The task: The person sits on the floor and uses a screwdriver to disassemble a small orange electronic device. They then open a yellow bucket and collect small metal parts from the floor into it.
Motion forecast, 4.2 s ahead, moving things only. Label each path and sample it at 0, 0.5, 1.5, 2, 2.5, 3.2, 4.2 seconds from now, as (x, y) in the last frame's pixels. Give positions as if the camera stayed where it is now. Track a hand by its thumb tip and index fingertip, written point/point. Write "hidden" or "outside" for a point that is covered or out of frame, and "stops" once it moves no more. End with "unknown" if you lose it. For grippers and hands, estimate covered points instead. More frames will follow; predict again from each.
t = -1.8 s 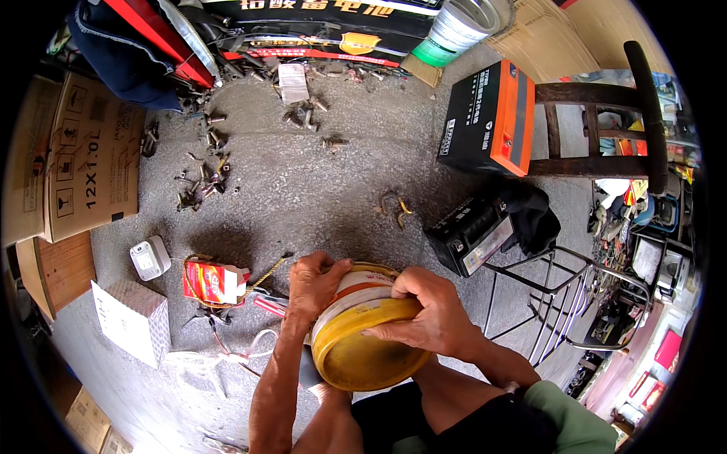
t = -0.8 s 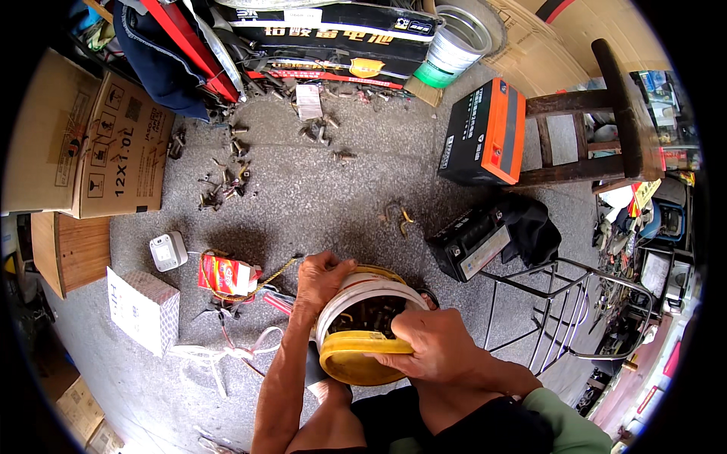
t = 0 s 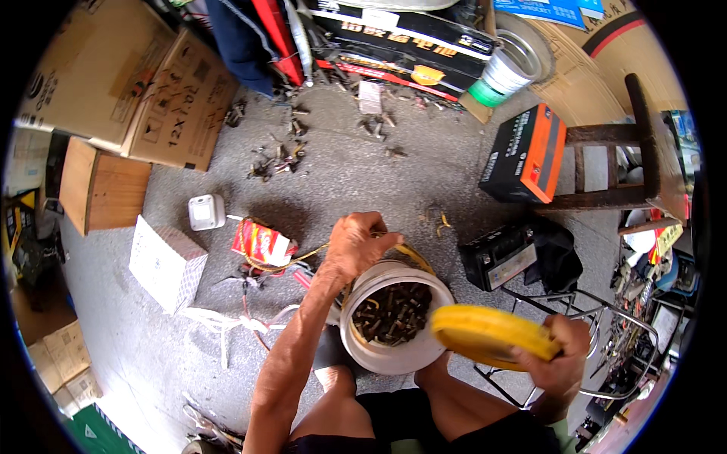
yellow bucket lid: (493, 336) (505, 329) (474, 320) stops
white bucket with yellow handle: (392, 316) (393, 317) (393, 317) (393, 317) (393, 317) (395, 321) (381, 250)
red wire with black connector: (249, 306) (257, 329) (309, 252) (311, 235) (305, 239) stops
small bunch of metal parts with yellow piece: (438, 221) (438, 221) (426, 225) (426, 224) (428, 316) hidden hidden
left hand: (397, 239)/(381, 237) (243, 269)/(240, 273) (306, 253)/(303, 241) (308, 250)/(306, 243) (296, 207)/(291, 198) (259, 183)/(258, 179) (265, 193)/(259, 181)
right hand: (509, 347)/(548, 351) (493, 336)/(510, 324) (436, 236)/(426, 221) (436, 235)/(430, 220) (429, 328)/(418, 307) (427, 292)/(431, 276) (390, 158)/(399, 150)

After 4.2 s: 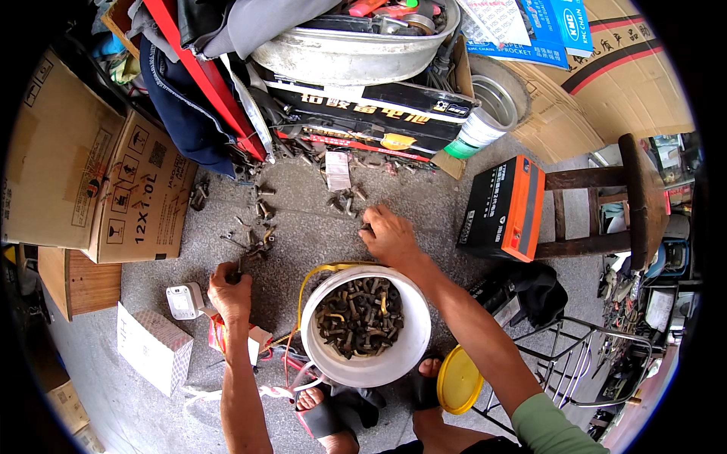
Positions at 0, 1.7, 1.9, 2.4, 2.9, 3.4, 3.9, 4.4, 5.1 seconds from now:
white bucket with yellow handle: (363, 325) (380, 309) (381, 310) (356, 324) (364, 322) stops
white paper slip: (337, 170) (337, 170) (337, 170) (337, 170) (337, 170) (337, 170) (337, 170) (342, 196) (348, 233)
handful of metal bolts: (344, 202) (342, 205) (348, 201) (325, 211) (330, 207) (391, 293) hidden hidden hidden
left hand: (241, 276)/(233, 264) (365, 332)/(364, 318) (367, 330)/(367, 317) (346, 339)/(349, 327) (351, 340)/(356, 328) (352, 341)/(355, 329) (349, 341)/(354, 329) (352, 345)/(357, 332) (246, 177)/(208, 163)
right hand: (362, 231)/(370, 222) (354, 222)/(363, 219) (353, 206)/(362, 204) (326, 228)/(323, 207) (328, 232)/(318, 214) (381, 313)/(367, 287) (389, 187)/(385, 171) (330, 186)/(314, 168) (367, 226)/(360, 220)

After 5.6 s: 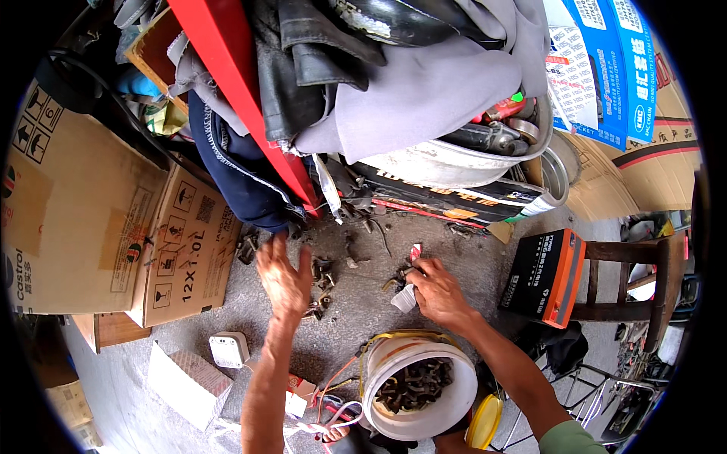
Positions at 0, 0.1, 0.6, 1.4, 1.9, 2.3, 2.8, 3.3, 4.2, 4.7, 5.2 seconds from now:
white paper slip: (404, 299) (402, 299) (406, 298) (405, 298) (406, 300) (397, 233) (371, 220) (357, 216) hidden hidden (302, 258)
thin green wire: hidden hidden hidden hidden hidden hidden (342, 219) (346, 218) (357, 221) (364, 222) (392, 227)
left hand: (306, 249)/(285, 234) (277, 223)/(250, 212) (274, 210)/(265, 212) (310, 259)/(286, 239) (291, 270)/(280, 256) (340, 254)/(334, 242) (334, 252)/(328, 242) (326, 258)/(319, 232) (247, 306)/(227, 291) (294, 314)/(277, 291) (250, 292)/(229, 277)
right hand: (419, 289)/(413, 281) (417, 289)/(411, 281) (423, 288)/(415, 279) (422, 289)/(415, 280) (423, 292)/(420, 285) (414, 245)/(420, 238) (388, 241)/(386, 230) (376, 235)/(376, 226) (457, 266)/(454, 251) (427, 257)/(425, 248) (328, 264)/(326, 254)

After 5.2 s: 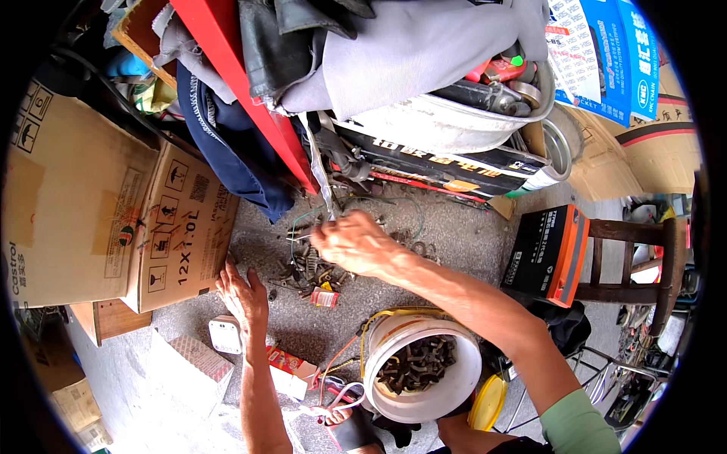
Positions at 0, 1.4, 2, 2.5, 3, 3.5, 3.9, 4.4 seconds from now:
white bucket with yellow handle: (420, 367) (420, 367) (420, 367) (420, 367) (423, 370) (415, 408) stops
red wire with black connector: (333, 358) (333, 358) (333, 358) (333, 358) (340, 351) (348, 344) (342, 349) (309, 342)
white paper slip: (300, 234) (452, 227) (374, 263) (456, 237) stops
thin green wire: (392, 202) (382, 205) (203, 278) (215, 297) stops
long metal coil spring: (311, 261) (311, 261) (311, 261) (311, 261) (369, 297) (312, 314) (274, 324) (274, 324)
left hand: (249, 272)/(228, 258) (329, 252)/(327, 247) (182, 354)/(192, 360) (199, 363)/(174, 365) (369, 316)/(357, 313) (329, 334)/(325, 334) (331, 357)/(322, 349) (300, 357)/(299, 353)
right hand: (327, 240)/(324, 230) (463, 242)/(467, 238) (389, 268)/(388, 265) (468, 246)/(479, 232) (416, 328)/(412, 325) (399, 329)/(405, 330) (396, 305)/(398, 294) (407, 291)/(413, 293)

